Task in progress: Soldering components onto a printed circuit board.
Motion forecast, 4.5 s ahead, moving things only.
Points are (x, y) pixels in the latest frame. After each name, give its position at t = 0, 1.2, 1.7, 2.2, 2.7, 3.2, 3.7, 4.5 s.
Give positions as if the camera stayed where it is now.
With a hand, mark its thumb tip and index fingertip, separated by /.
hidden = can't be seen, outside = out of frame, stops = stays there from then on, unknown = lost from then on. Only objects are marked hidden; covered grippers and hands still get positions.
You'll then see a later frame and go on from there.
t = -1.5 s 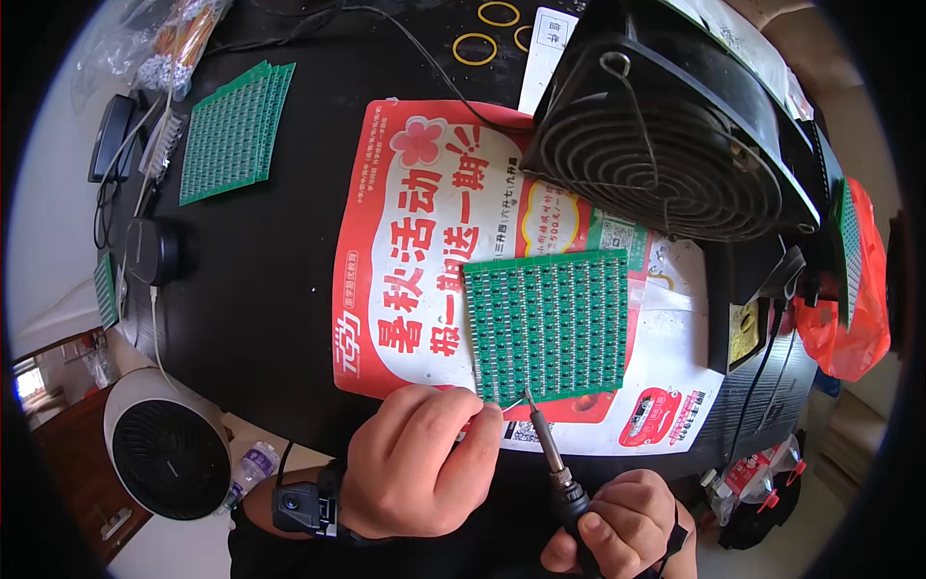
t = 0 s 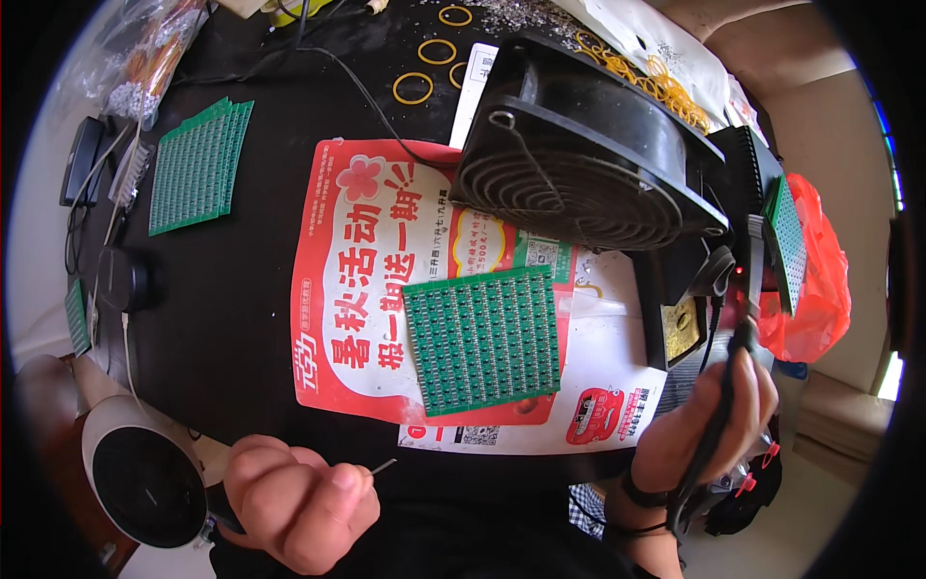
black-handled soldering iron: (744, 342) (601, 445) (597, 443) (597, 445) (601, 446) (606, 446) (596, 442) (596, 439)
thin silver solder wire: (380, 469) (463, 409) (459, 407) (458, 407) (460, 410) (458, 406) (461, 403) (461, 397)
left hand: (334, 463)/(339, 467) (417, 414)/(429, 410) (418, 415)/(425, 412) (417, 414)/(424, 411) (421, 416)/(428, 414) (419, 414)/(428, 409) (421, 408)/(432, 401) (422, 406)/(433, 397)
right hand: (705, 381)/(747, 351) (620, 468)/(631, 430) (622, 453)/(631, 425) (620, 457)/(627, 427) (628, 458)/(631, 427) (631, 459)/(633, 429) (622, 454)/(628, 424) (621, 453)/(628, 420)

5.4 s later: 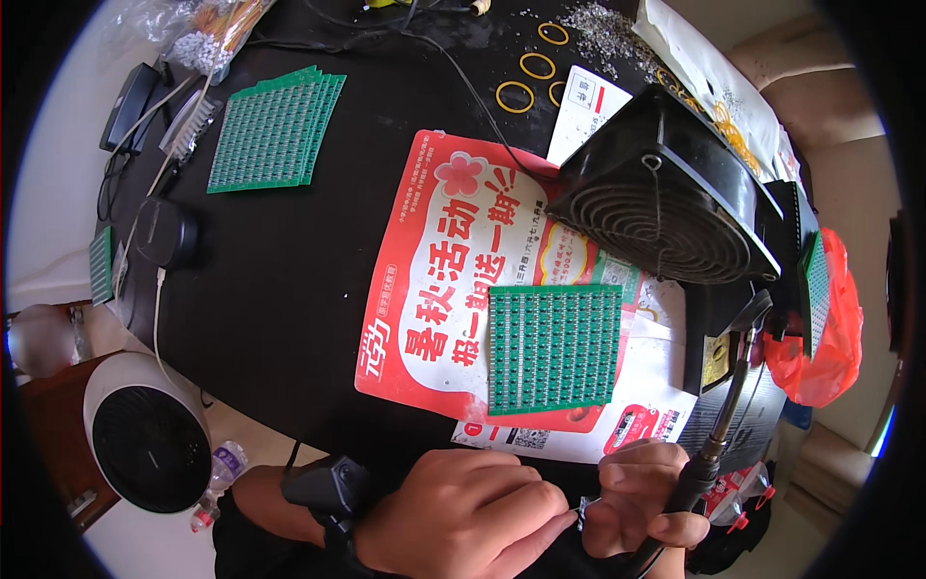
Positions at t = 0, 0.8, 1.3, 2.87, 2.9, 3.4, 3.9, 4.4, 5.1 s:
black-handled soldering iron: (700, 472) (774, 443) (769, 389) (594, 420) (594, 419) (590, 418) stops
thin silver solder wire: (579, 510) (498, 486) (455, 375) (469, 345) (469, 345) (475, 343) (475, 344) (480, 348) (486, 353)
left hand: (567, 509)/(552, 511) (375, 457)/(389, 453) (385, 382)/(391, 363) (393, 384)/(394, 363) (394, 384)/(394, 364) (399, 381)/(405, 362) (401, 382)/(409, 364) (406, 383)/(418, 364) (424, 386)/(431, 364)
right hand: (585, 493)/(654, 518) (715, 538)/(769, 459) (735, 417)/(766, 399) (572, 465)/(622, 420) (572, 467)/(621, 421) (571, 462)/(619, 420) (564, 463)/(611, 423) (562, 464)/(604, 430) (582, 460)/(617, 432)

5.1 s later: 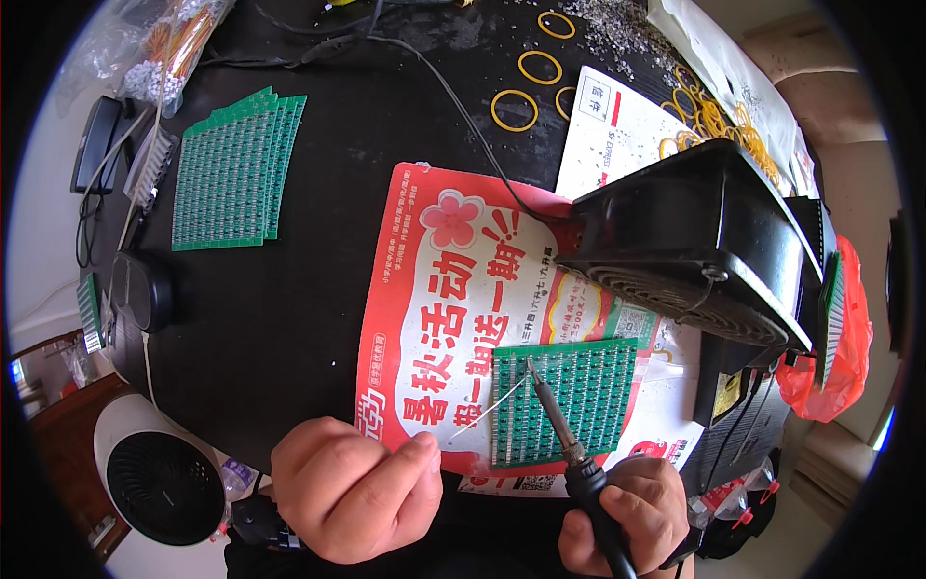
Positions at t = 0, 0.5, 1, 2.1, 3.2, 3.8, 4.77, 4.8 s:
black-handled soldering iron: (584, 481) (576, 483) (578, 483) (573, 497) (572, 505) (566, 509) stops
thin silver solder wire: (482, 415) (479, 414) (483, 417) (488, 423) (494, 429) (498, 427) (502, 436) (501, 434)
left hand: (421, 449)/(425, 436) (419, 452)/(424, 437) (423, 454)/(431, 439) (431, 451)/(444, 445) (437, 464)/(457, 450) (439, 461)/(460, 447) (447, 460)/(468, 447) (447, 460)/(468, 448)
right hand: (582, 510)/(615, 495) (573, 513)/(607, 495) (573, 515)/(608, 498) (568, 525)/(599, 512) (568, 530)/(598, 519) (558, 536)/(593, 525) stops

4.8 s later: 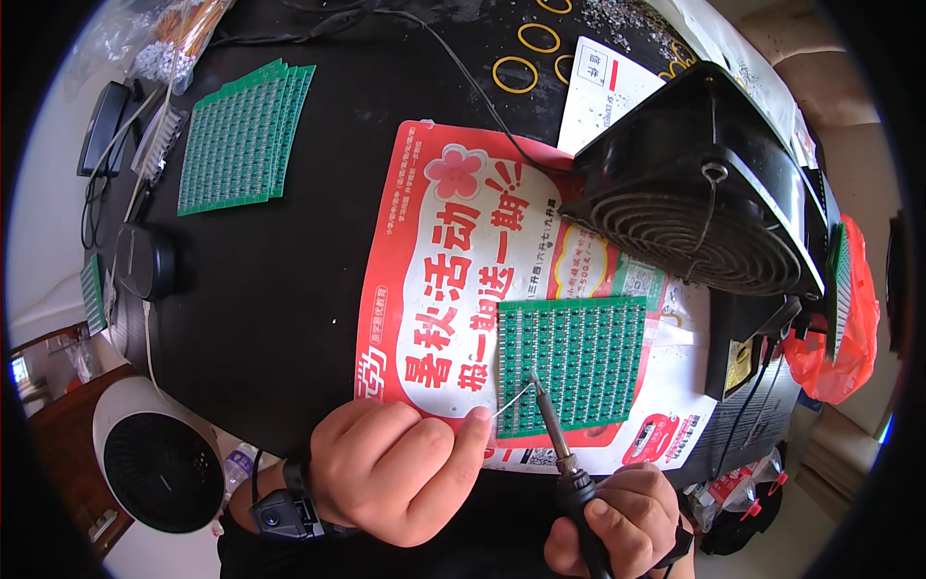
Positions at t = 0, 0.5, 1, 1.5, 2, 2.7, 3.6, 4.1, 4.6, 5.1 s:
black-handled soldering iron: (574, 489) (575, 492) (571, 500) (572, 495) (571, 499) (569, 498) (567, 499) (566, 506) stops
thin silver solder wire: (509, 402) (507, 400) (476, 441) (504, 415) (505, 415) (503, 418) (506, 417) (507, 423) stops
left hand: (452, 431)/(475, 415) (455, 430)/(469, 413) (419, 467)/(433, 453) (454, 441)/(463, 427) (461, 446)/(463, 427) (446, 449)/(459, 430) (458, 447)/(471, 426) (457, 449)/(467, 429) (459, 450)/(468, 437) (461, 449)/(468, 438)
right hand: (567, 516)/(603, 506) (566, 519)/(602, 509) (562, 529)/(599, 518) (553, 522)/(592, 512) (563, 525)/(599, 518) (562, 528)/(597, 518) (560, 527)/(593, 521) (555, 533)/(590, 528) (551, 527)/(589, 521) (555, 534)/(590, 528)

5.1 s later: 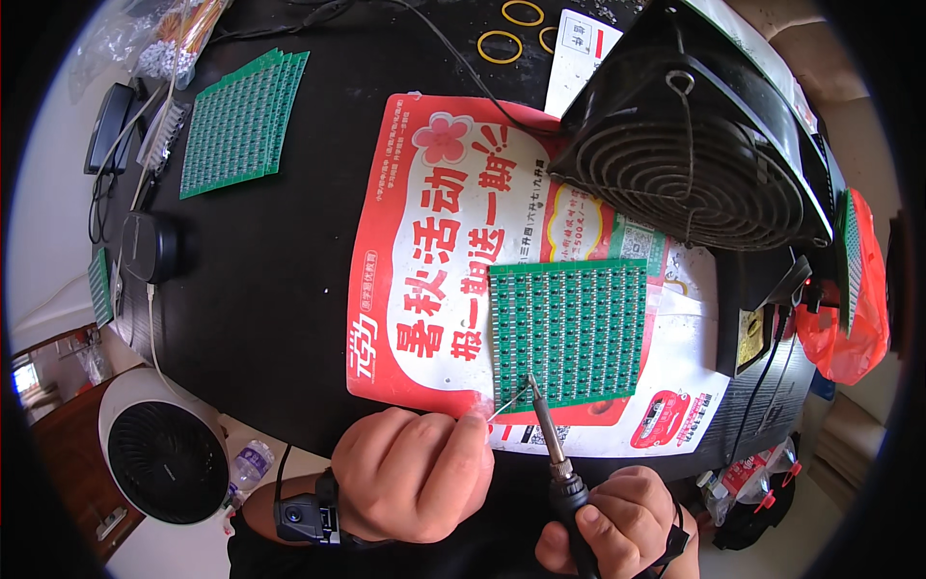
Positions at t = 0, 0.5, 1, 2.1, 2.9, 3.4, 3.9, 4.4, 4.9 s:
black-handled soldering iron: (567, 492) (567, 498) (567, 494) (567, 503) (570, 510) (569, 506) (568, 509) (632, 492) (625, 481)
thin silver solder wire: (506, 405) (509, 407) (509, 408) (513, 410) (517, 410) (517, 410) (512, 417) (501, 429) (513, 425)
left hand: (459, 428)/(465, 415) (462, 430)/(471, 415) (467, 427)/(475, 416) (472, 428)/(479, 417) (484, 428)/(489, 417) (485, 430)/(490, 415) (479, 434)/(484, 420) (459, 435)/(475, 420) (475, 438)/(484, 426)
right hand: (558, 520)/(594, 513) (556, 526)/(589, 522) (557, 521)/(589, 517) (557, 533)/(585, 529) (558, 538)/(589, 532) (558, 537)/(589, 527) (557, 541)/(589, 534) (645, 530)/(672, 498) (638, 513)/(665, 481)

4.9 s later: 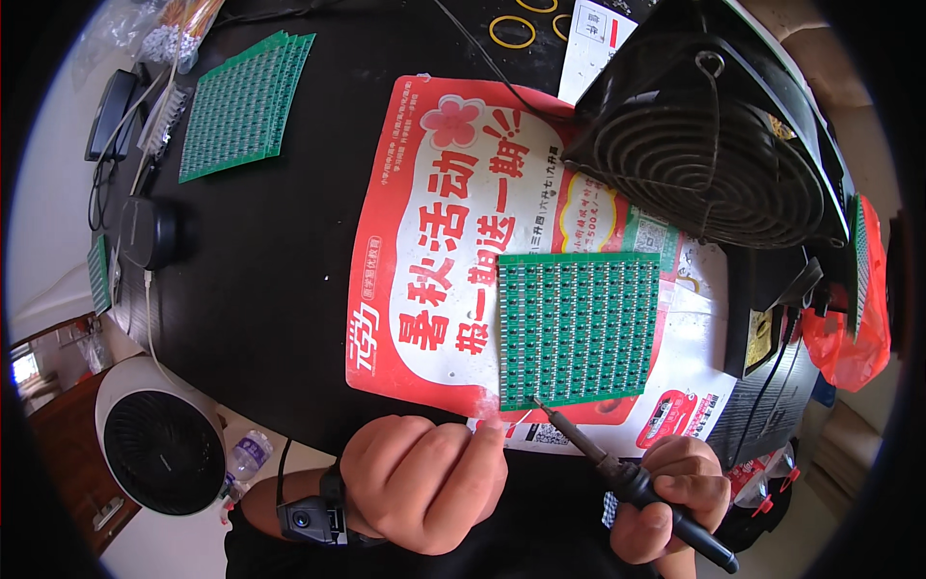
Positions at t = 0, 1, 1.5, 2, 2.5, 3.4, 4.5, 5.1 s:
black-handled soldering iron: (631, 482) (638, 484) (639, 488) (645, 490) (824, 385) (666, 479) (657, 471) hidden
thin silver solder wire: (518, 421) (521, 414) (519, 418) (522, 417) (485, 427) (515, 423) (515, 412) (521, 409)
left hand: (478, 435)/(488, 422) (483, 428)/(488, 421) (484, 430)/(487, 425) (485, 429)/(486, 424) (441, 434)/(449, 428) (474, 434)/(489, 417) (478, 426)/(486, 416) (478, 424)/(489, 412)
right hand: (643, 515)/(671, 482) (655, 518)/(676, 482) (656, 522)/(677, 486) (666, 519)/(684, 484) (790, 419)/(824, 401) (686, 519)/(699, 465) (666, 492)/(684, 458) unknown

